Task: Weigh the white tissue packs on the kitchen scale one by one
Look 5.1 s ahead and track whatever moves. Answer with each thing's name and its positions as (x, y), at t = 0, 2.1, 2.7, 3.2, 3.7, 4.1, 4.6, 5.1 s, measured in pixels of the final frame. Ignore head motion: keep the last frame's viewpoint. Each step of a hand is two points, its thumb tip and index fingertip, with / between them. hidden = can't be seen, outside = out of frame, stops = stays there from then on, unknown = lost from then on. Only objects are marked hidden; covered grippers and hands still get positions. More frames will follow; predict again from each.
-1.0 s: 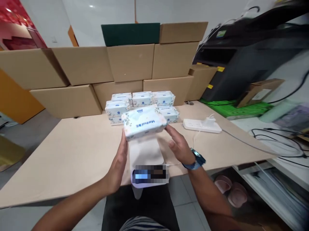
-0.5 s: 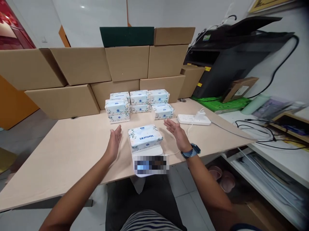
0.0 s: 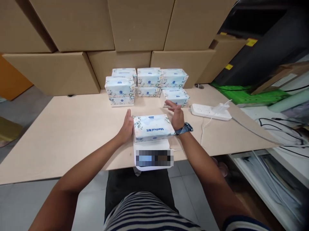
white floral tissue pack: (153, 127) (153, 127) (153, 127) (153, 127) (153, 127) (153, 127) (152, 123) (137, 108)
white floral tissue pack: (120, 87) (119, 88) (109, 90) (100, 88) stops
white floral tissue pack: (122, 101) (120, 102) (112, 104) (105, 102) stops
right hand: (180, 106)/(164, 102) (124, 79)/(123, 88) (110, 82)/(113, 93) (121, 97)/(124, 89) (197, 131)/(185, 114) (225, 140)/(201, 124) (166, 135)/(168, 115) (140, 113)/(148, 98)

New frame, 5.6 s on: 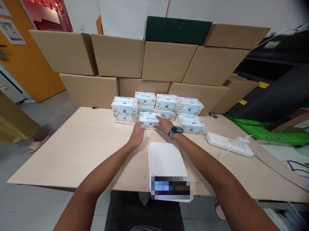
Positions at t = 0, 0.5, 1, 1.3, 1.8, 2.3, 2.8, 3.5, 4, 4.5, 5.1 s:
white floral tissue pack: (190, 124) (190, 124) (190, 124) (190, 124) (190, 124) (199, 109) (174, 150) (170, 148) (170, 148) (170, 148) (166, 148)
left hand: (144, 124)/(141, 119) (143, 124)/(135, 119) (144, 124)/(138, 118) (145, 123)/(139, 118) (179, 128)/(176, 118) (188, 100)/(194, 100) (160, 140)/(172, 144) (139, 124)/(141, 122) (137, 123)/(141, 121) (137, 124)/(140, 122) (157, 165)/(149, 143)
right hand: (154, 125)/(156, 116) (152, 123)/(154, 114) (151, 123)/(156, 110) (181, 117)/(185, 109) (218, 116)/(218, 117) (235, 108)/(212, 103) (204, 175)/(193, 147) (194, 129)/(189, 120) (192, 129)/(189, 122) (191, 128)/(189, 123) (189, 166)/(192, 145)

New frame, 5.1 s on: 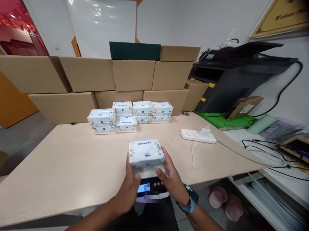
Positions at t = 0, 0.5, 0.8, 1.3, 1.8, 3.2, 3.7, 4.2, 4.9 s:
white floral tissue pack: (146, 153) (129, 121) (128, 120) (127, 118) (126, 118) (128, 117) stops
white floral tissue pack: (162, 108) (162, 108) (162, 108) (162, 108) (162, 108) (162, 108) (162, 106) (178, 95) (147, 151)
left hand: (132, 171)/(127, 152) (120, 121)/(116, 116) (124, 126)/(119, 116) (133, 131)/(131, 120) (137, 132)/(138, 123) (161, 109)/(151, 109) (162, 108)/(151, 108) (173, 116)/(158, 102) (137, 158)/(135, 150)
right hand: (160, 166)/(165, 146) (129, 125)/(140, 112) (133, 126)/(136, 115) (138, 125)/(136, 113) (137, 129)/(136, 114) (176, 107)/(178, 106) (173, 106)/(168, 103) (205, 97)/(194, 83) (157, 140)/(152, 146)

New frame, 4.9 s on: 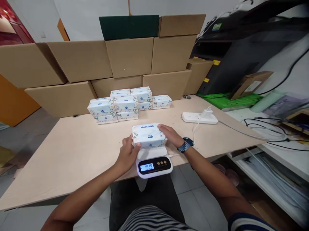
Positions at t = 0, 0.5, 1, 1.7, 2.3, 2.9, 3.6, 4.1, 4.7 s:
white floral tissue pack: (149, 135) (151, 135) (151, 135) (151, 135) (151, 135) (151, 135) (151, 135) (147, 136) (106, 138)
left hand: (140, 142)/(137, 135) (124, 130)/(133, 125) (129, 128)/(142, 128) (128, 127)/(140, 128) (125, 130)/(136, 130) (123, 129)/(134, 127) (123, 129)/(134, 126) (140, 150)/(129, 134) (92, 154)/(75, 138)
right hand: (158, 124)/(153, 131) (160, 112)/(157, 117) (167, 110)/(162, 114) (166, 111)/(161, 115) (168, 109)/(163, 109) (179, 130)/(177, 123) (174, 134)/(174, 127) (156, 150)/(162, 131) (119, 166)/(120, 131)

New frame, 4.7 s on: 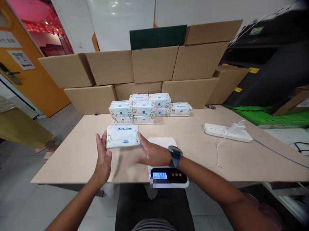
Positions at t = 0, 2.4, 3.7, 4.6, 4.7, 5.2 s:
white floral tissue pack: (123, 136) (124, 127) stops
white floral tissue pack: (181, 109) (185, 104) (169, 142) stops
right hand: (133, 165)/(136, 131) (202, 94)/(194, 101) unknown

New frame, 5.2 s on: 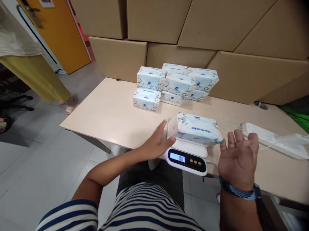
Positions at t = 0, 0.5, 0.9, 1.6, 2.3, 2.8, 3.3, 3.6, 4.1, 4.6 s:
white floral tissue pack: (198, 128) (179, 98) (144, 88) (149, 84) stops
left hand: (177, 138)/(166, 120) (157, 116)/(154, 95) (135, 91)/(135, 90) (138, 97)/(125, 82) (138, 96)/(126, 89) (139, 95)/(132, 92) (135, 93)/(133, 93) (125, 76)/(138, 80) (138, 75)/(144, 78) (143, 76)/(145, 80)
right hand: (242, 139)/(251, 129) (197, 113)/(202, 90) (149, 103)/(147, 88) (203, 107)/(210, 94) (209, 114)/(209, 109) (209, 114)/(207, 111) stops

